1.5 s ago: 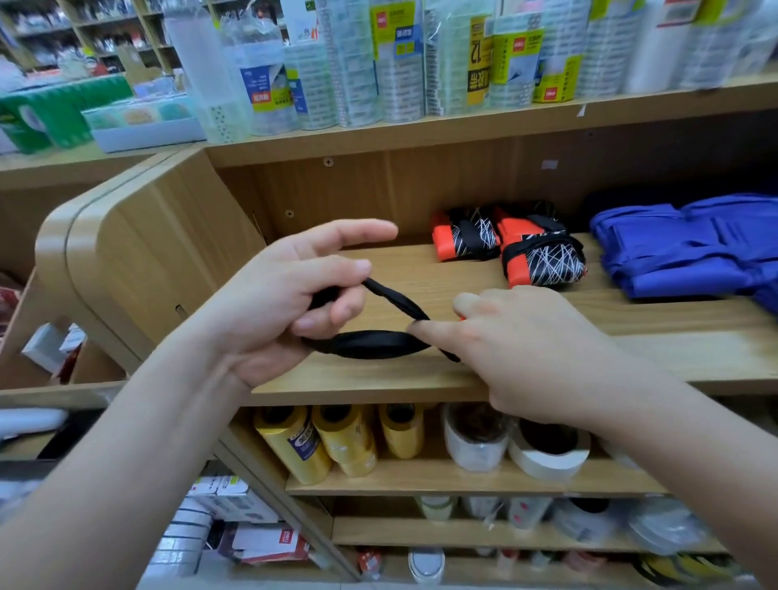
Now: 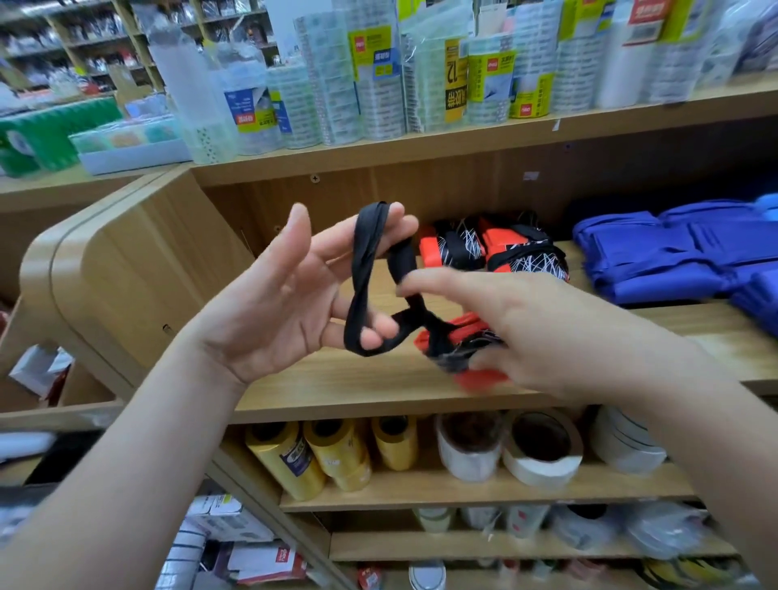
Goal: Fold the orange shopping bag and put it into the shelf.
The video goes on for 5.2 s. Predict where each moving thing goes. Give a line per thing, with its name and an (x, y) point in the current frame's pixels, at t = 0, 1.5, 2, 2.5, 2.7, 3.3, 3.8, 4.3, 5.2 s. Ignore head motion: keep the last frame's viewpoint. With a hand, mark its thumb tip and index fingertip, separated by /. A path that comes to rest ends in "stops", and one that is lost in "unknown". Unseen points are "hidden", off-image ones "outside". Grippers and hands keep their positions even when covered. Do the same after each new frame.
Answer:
orange bag with black straps: (464, 349) (489, 365) (444, 276) (448, 294) (457, 292) (478, 283) (477, 280) (458, 293) (623, 290)
left hand: (311, 207)/(407, 220) (363, 226)/(400, 218) (379, 222)/(436, 222) (391, 268)/(394, 271) (392, 287)/(418, 279) (450, 322)/(424, 323) (441, 298)/(418, 280) (417, 329)/(432, 296) (507, 273)/(516, 263)
right hand: (466, 354)/(397, 287) (467, 359)/(434, 255) (435, 288)/(449, 270) (435, 297)/(470, 273) (448, 284)/(480, 258) (480, 252)/(486, 238) (518, 239)/(491, 229) (533, 288)/(530, 245) (584, 316)/(579, 286)

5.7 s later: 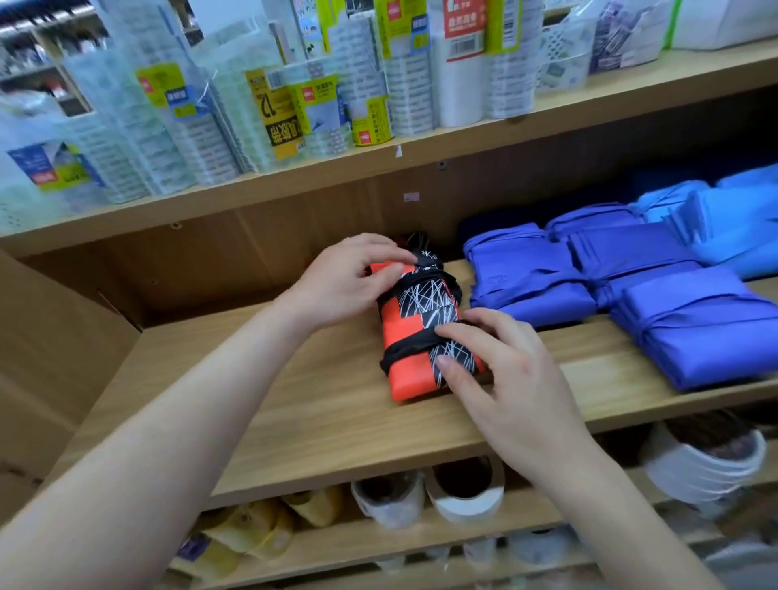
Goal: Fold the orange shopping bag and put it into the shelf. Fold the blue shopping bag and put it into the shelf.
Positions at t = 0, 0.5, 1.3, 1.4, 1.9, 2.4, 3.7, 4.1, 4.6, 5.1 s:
orange bag with black straps: (428, 353) (376, 365) (351, 378) stops
folded orange and black bag: (417, 287) (349, 311) (345, 293) stops
small folded orange and black bag: (302, 275) (274, 275) (277, 301) stops
left hand: (401, 265)/(415, 258) (375, 296)/(397, 284) (374, 337)/(392, 335) (440, 408)/(463, 406) outside outside outside outside outside outside
right hand: (441, 358)/(439, 327) (387, 372)/(380, 329) (485, 436)/(482, 392) (577, 474)/(568, 433) outside outside outside outside outside outside

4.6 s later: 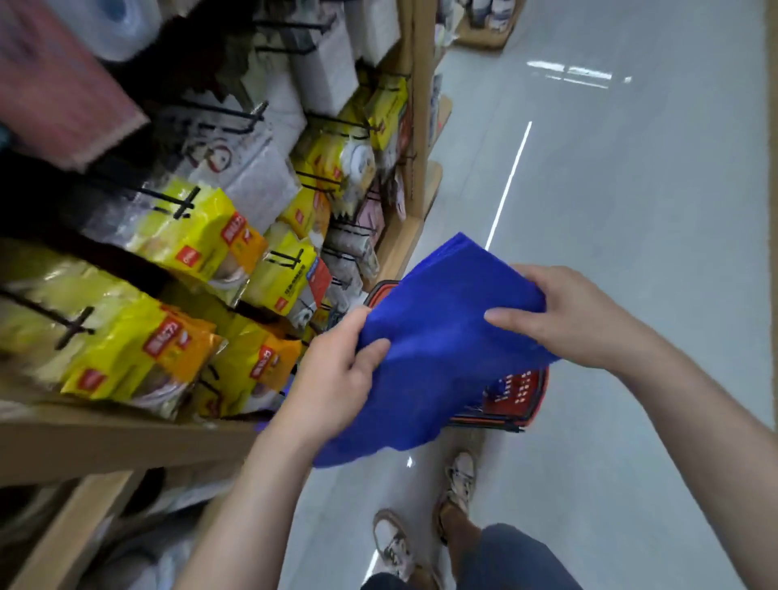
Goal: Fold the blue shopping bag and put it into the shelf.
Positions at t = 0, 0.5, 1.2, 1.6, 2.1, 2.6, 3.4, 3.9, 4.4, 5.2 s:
blue shopping bag: (432, 347) (293, 490) outside hidden hidden hidden hidden hidden hidden hidden
left hand: (386, 339)/(379, 339) outside unknown
right hand: (484, 317)/(474, 288) (303, 393)/(325, 426) unknown

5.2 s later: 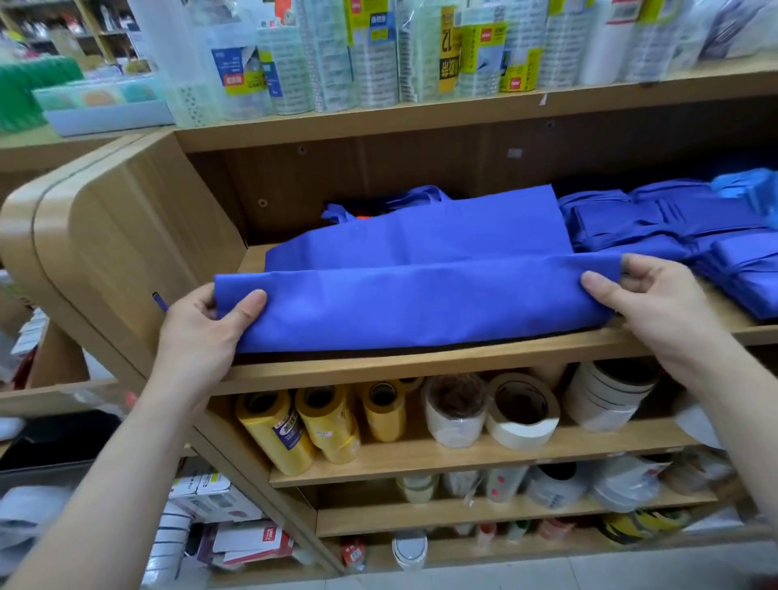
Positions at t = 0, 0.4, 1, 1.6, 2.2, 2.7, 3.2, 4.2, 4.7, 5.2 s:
blue shopping bag: (419, 274) (415, 282) (432, 289) (416, 280) (427, 276) (375, 328) (365, 346) (361, 295) (381, 311) (402, 303)
left hand: (261, 287)/(257, 289) (274, 307)/(246, 291) (286, 383)/(309, 324) (272, 276)/(261, 279) (402, 264)/(416, 183) (366, 309)/(373, 276) (279, 331)/(322, 272) (351, 306)/(339, 326) (353, 309)/(355, 272) (347, 359)/(374, 302)
right hand: (581, 277)/(579, 265) (556, 270)/(573, 290) (566, 269)/(579, 241) (566, 256)/(555, 268) (570, 193)/(574, 121) (411, 151)/(371, 73) (383, 306)/(370, 266) (352, 241)/(365, 228) (370, 241)/(395, 190) (410, 233)/(427, 206)

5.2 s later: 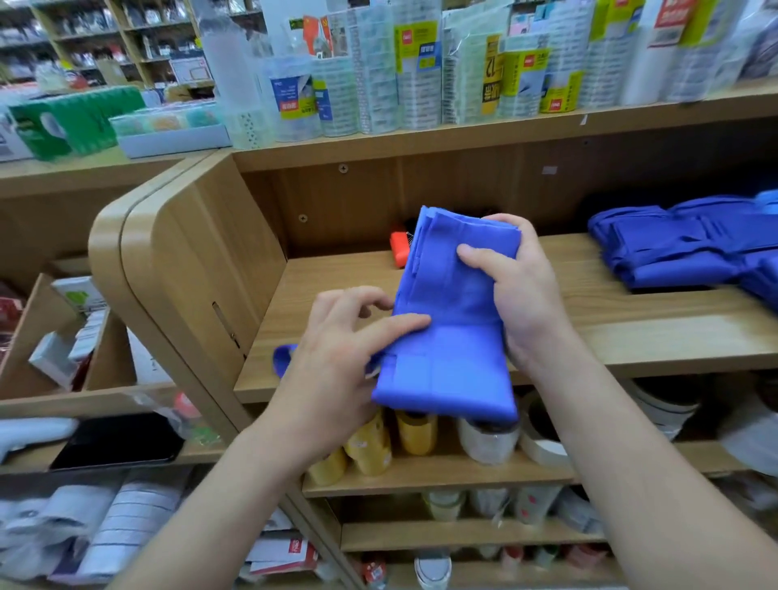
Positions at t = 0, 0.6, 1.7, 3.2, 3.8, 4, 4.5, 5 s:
blue shopping bag: (450, 316) (446, 293) (543, 334) (522, 344) (572, 421) (590, 416) (544, 326) (525, 312)
left hand: (396, 370)/(424, 315) (443, 317)/(414, 245) (325, 280)/(323, 266) (430, 250)/(476, 237) (461, 335)/(463, 319) (428, 254)/(396, 299) (412, 199)/(485, 219) (484, 274)/(511, 251)
right hand: (457, 248)/(474, 222) (485, 219)/(453, 266) (511, 328)/(525, 308) (498, 329)/(451, 286) (502, 354)/(492, 373) (527, 339)/(473, 317) (519, 351)/(539, 295) (516, 319)/(483, 277)

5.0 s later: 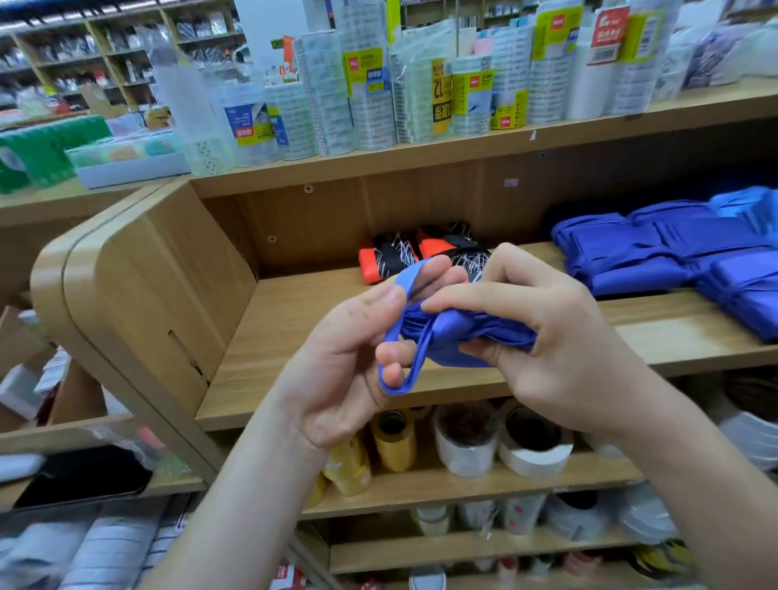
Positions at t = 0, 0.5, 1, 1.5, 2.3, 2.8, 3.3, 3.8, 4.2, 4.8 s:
blue shopping bag: (462, 332) (479, 335) (503, 313) (539, 286) (581, 273) (589, 292) (641, 294) (671, 313) (663, 301) (678, 306)
folded blue shopping bag: (742, 290) (742, 290) (742, 290) (742, 290) (742, 290) (742, 290) (742, 290) (742, 290) outside outside
left hand: (412, 298)/(449, 272) (426, 324)/(441, 276) (489, 365)/(449, 318) (512, 316)/(483, 302) (547, 357)/(551, 350) (566, 294)/(581, 280) (605, 323)/(636, 269) (663, 310)/(640, 256) (662, 295)/(621, 258) (669, 284)/(632, 268)
right hand: (459, 337)/(421, 298) (487, 320)/(492, 274) (524, 293)/(510, 260) (520, 279)/(550, 246) (603, 251)/(630, 239) (661, 257)/(634, 261) (760, 267)/(664, 263) (712, 298)/(713, 260) outside outside

